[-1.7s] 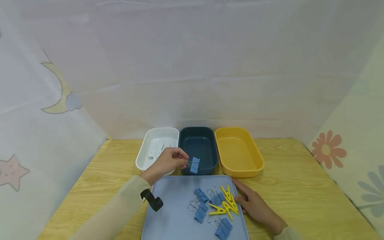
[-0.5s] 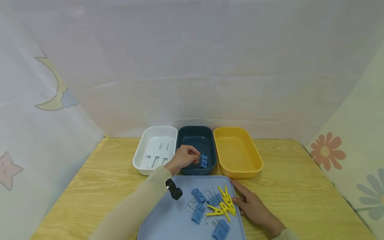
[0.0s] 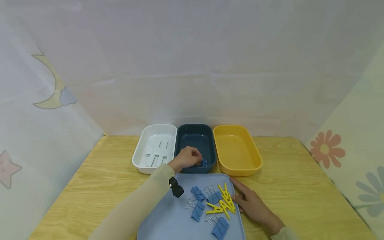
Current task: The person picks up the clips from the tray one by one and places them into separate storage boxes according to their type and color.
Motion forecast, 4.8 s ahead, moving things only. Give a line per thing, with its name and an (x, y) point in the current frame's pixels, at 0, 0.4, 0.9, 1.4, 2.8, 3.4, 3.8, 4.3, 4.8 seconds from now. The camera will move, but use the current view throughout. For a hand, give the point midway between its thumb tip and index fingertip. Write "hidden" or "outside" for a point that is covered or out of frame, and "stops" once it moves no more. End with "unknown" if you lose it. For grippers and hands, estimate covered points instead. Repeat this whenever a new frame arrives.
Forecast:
blue binder clip: (214, 197) (214, 197) (214, 197) (214, 197) (212, 190) (213, 178) (212, 169) (207, 157) (207, 150)
left hand: (206, 159) (204, 160) (212, 165) (216, 183) (214, 180) (213, 169) (210, 161) (206, 151) (205, 145)

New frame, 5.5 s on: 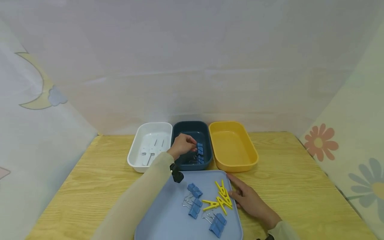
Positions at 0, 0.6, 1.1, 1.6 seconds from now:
left hand: (200, 145) (200, 146) (197, 145) (197, 156)

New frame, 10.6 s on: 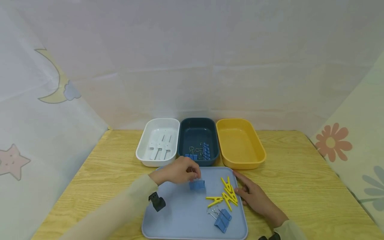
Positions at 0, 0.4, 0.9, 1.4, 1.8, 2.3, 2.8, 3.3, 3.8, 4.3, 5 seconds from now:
blue binder clip: (197, 185) (195, 170) (194, 150) (195, 141) (191, 142) (192, 144) stops
left hand: (203, 178) (200, 162) (199, 143) (200, 134) (196, 135) (196, 137) (195, 135) (198, 143) (203, 153) (210, 171) (220, 200)

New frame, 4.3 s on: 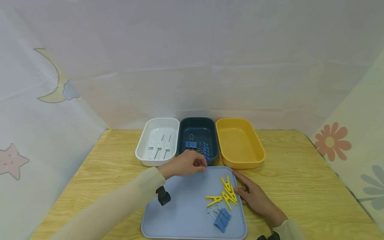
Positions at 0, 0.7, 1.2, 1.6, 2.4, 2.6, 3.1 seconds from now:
blue binder clip: (223, 220) (223, 220) (223, 220) (220, 219) (215, 199) (213, 194) (208, 173)
left hand: (210, 170) (219, 200) (223, 214) (221, 211) (218, 190) (217, 183) (212, 161)

